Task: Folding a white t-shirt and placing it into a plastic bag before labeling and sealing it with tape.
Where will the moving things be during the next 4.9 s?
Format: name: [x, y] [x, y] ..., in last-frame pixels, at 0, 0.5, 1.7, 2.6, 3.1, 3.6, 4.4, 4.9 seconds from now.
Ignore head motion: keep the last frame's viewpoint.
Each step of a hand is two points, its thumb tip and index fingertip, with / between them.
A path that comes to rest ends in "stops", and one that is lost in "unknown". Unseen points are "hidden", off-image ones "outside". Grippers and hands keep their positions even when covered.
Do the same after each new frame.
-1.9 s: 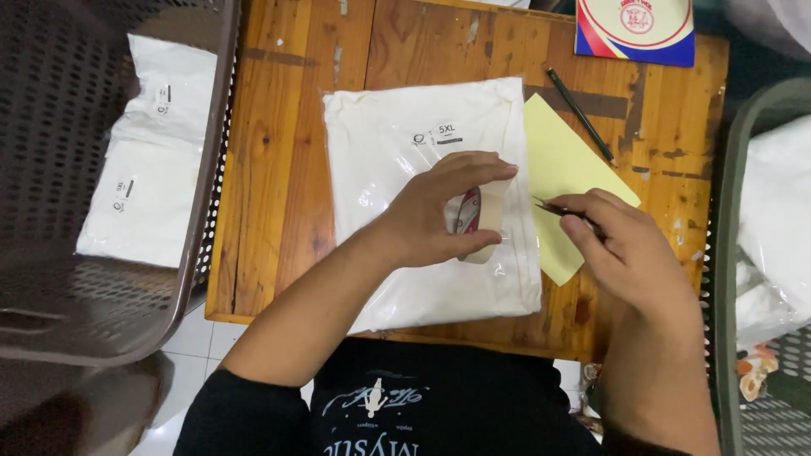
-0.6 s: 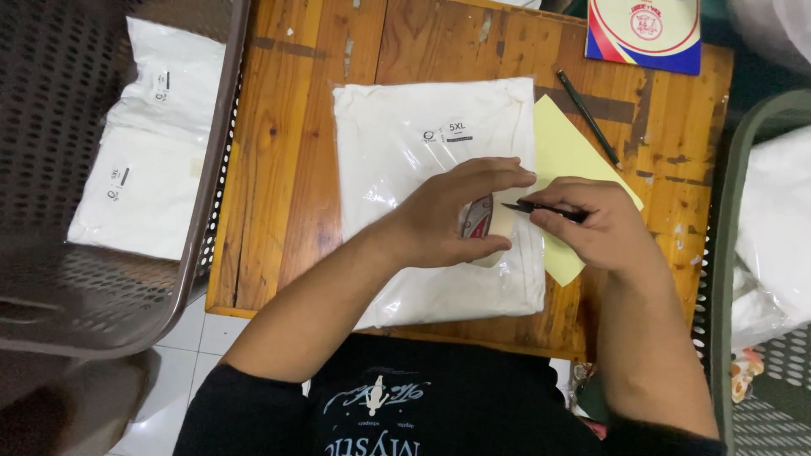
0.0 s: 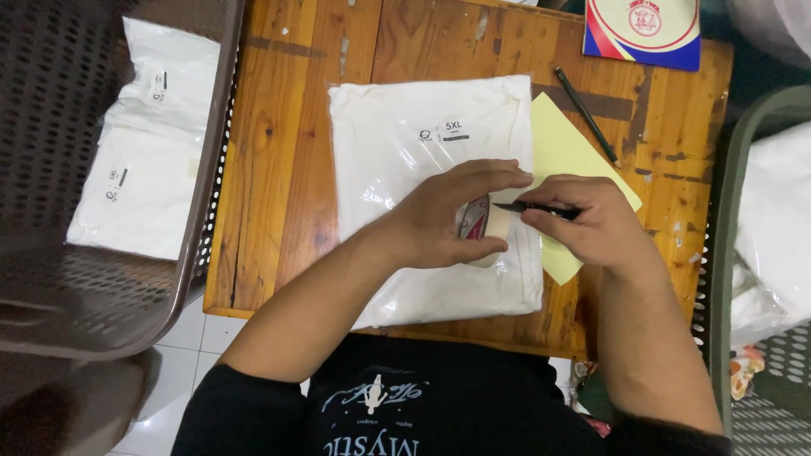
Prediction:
roll of masking tape: [484, 224] [483, 224] [485, 224] [484, 224] [484, 225] [482, 225] [610, 250] [619, 251]
small black thread snips: [539, 209] [536, 209] [539, 210] [535, 210] [539, 208] [636, 193] stops
small piece of masking tape: hidden hidden hidden hidden hidden [517, 155] [491, 194] [502, 212]
left hand: [505, 247]/[528, 187] [505, 249]/[528, 186] [506, 251]/[529, 184] [504, 252]/[530, 181] [505, 254]/[529, 176] [501, 260]/[521, 168] [487, 211]/[490, 149] [466, 235]/[516, 178]
right hand: [521, 213]/[518, 203] [519, 214]/[515, 203] [522, 215]/[519, 206] [520, 216]/[517, 209] [526, 214]/[525, 205] [622, 195]/[649, 178] [577, 266]/[610, 204] [519, 226]/[528, 200]

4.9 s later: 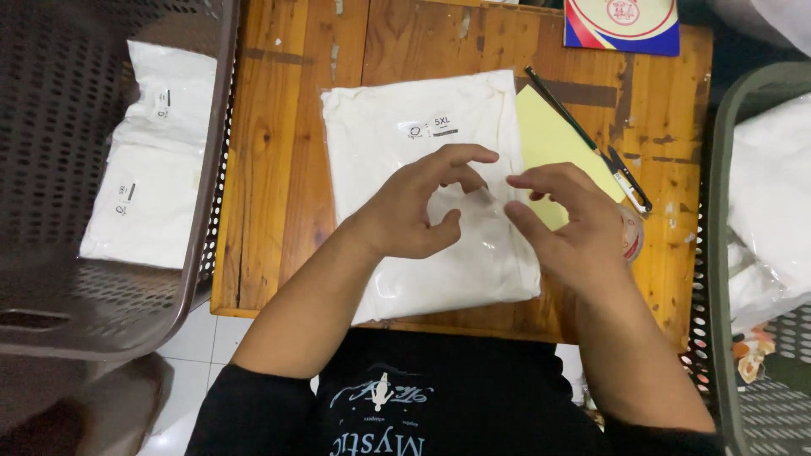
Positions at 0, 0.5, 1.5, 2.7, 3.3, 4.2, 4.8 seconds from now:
white t-shirt in clear plastic bag: [431, 196] [431, 196] [407, 193] [418, 204] stops
dark green pencil: [566, 114] [566, 114] [566, 114] [566, 114] [566, 114] [550, 98] [615, 162]
small piece of masking tape: [485, 193] [486, 196] [487, 192] [480, 214] [464, 217] stops
left hand: [453, 217]/[495, 158] [460, 220]/[505, 161] [459, 270]/[422, 194] [469, 251]/[454, 184] [458, 248]/[455, 234] [454, 238]/[456, 235] [449, 213]/[472, 209]
right hand: [505, 208]/[512, 182] [495, 196]/[497, 193] [488, 190]/[488, 182] [468, 215]/[475, 211] [469, 215]/[473, 208] [553, 152]/[556, 132] [542, 194]/[554, 181]

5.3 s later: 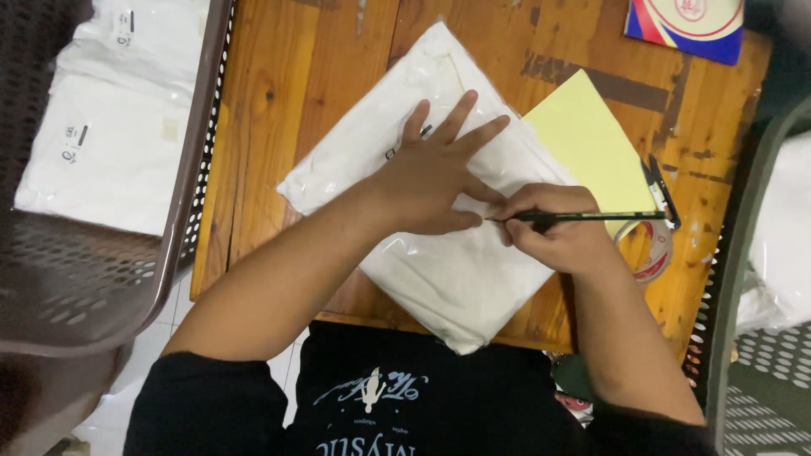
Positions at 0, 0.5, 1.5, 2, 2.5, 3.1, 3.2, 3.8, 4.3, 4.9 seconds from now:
dark green pencil: [577, 217] [579, 216] [578, 220] [580, 221] [568, 220] [560, 222] [562, 220] [562, 222] [571, 225] [572, 227]
right hand: [507, 218]/[500, 217] [501, 216]/[496, 206] [499, 219]/[495, 215] [499, 219]/[499, 212] [489, 219]/[489, 211] [490, 222]/[486, 219] [490, 223]/[486, 219] [489, 218]/[487, 214] [494, 215]/[497, 216] [498, 216]/[500, 214]

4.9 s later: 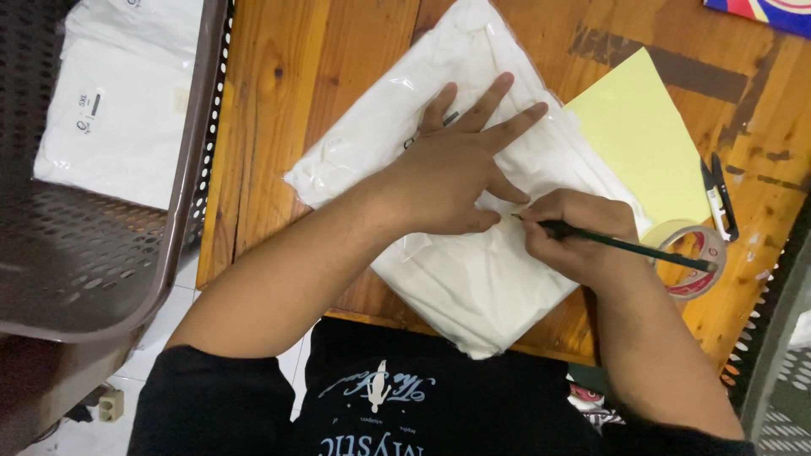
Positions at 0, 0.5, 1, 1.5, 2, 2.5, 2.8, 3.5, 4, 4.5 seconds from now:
dark green pencil: [613, 241] [611, 237] [609, 238] [626, 244] [614, 238] [615, 238] [644, 229] [622, 251] [607, 252] [607, 253]
left hand: [493, 218]/[532, 206] [497, 218]/[532, 206] [495, 218]/[533, 206] [495, 221]/[528, 204] [493, 220]/[531, 205] [495, 219]/[531, 204] [498, 224]/[529, 205] [499, 232]/[526, 211] stops
right hand: [528, 221]/[530, 220] [525, 220]/[527, 218] [523, 219]/[528, 217] [539, 216]/[540, 213] [530, 219]/[532, 218] [532, 216]/[534, 216] [552, 207]/[557, 205] [534, 232]/[536, 228] [522, 234]/[524, 232] [525, 234]/[524, 231]

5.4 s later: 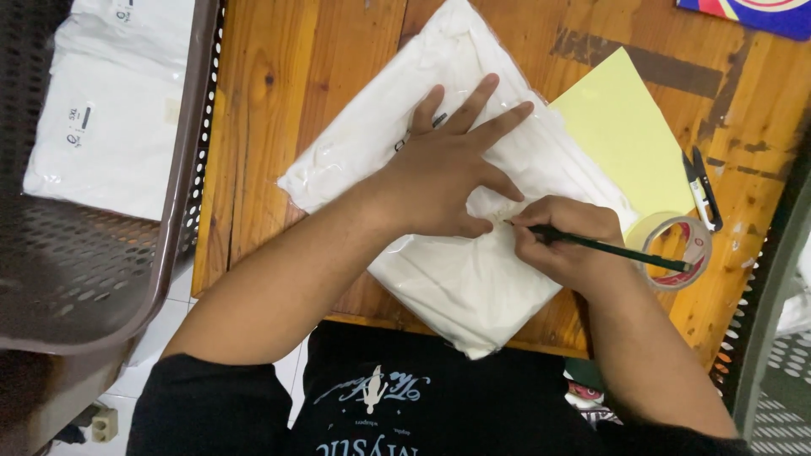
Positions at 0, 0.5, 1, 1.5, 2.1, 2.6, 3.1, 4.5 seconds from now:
right hand: [516, 227]/[519, 225] [515, 227]/[520, 225] [522, 229]/[522, 221] [520, 229]/[523, 225] [522, 222]/[524, 219] [528, 223]/[530, 219] [528, 222]/[530, 218] [528, 215]/[530, 213]

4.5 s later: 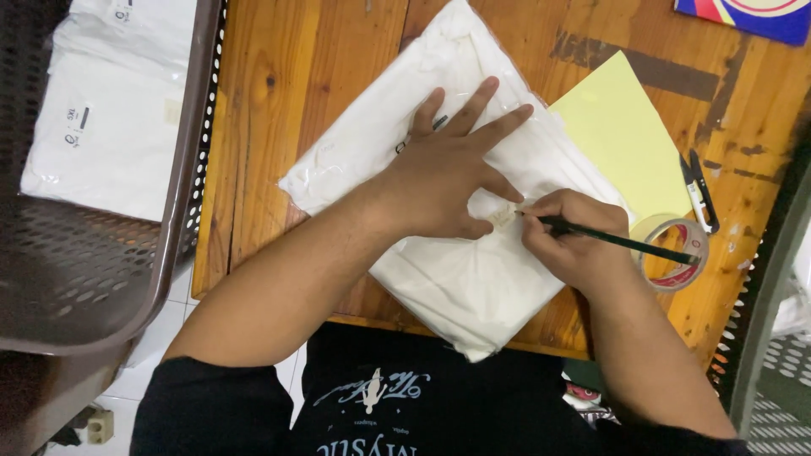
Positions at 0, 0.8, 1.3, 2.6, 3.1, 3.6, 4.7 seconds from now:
white t-shirt in clear plastic bag: [457, 184] [457, 182] [457, 183] [458, 184] [459, 184] [456, 180] [486, 191]
dark green pencil: [606, 237] [616, 238] [606, 239] [612, 240] [611, 236] [753, 158] [656, 113]
small piece of masking tape: [503, 218] [503, 218] [503, 218] [503, 218] [503, 218] [503, 218] [526, 225]
left hand: [488, 229]/[515, 208] [491, 229]/[517, 206] [492, 229]/[517, 207] [491, 231]/[518, 207] [492, 230]/[517, 208] [487, 231]/[515, 209] [441, 299]/[445, 281]
right hand: [528, 217]/[530, 214] [535, 212]/[538, 212] [529, 214]/[532, 213] [534, 214]/[539, 214] [532, 212]/[538, 212] [714, 195]/[674, 209] [612, 166]/[631, 131]

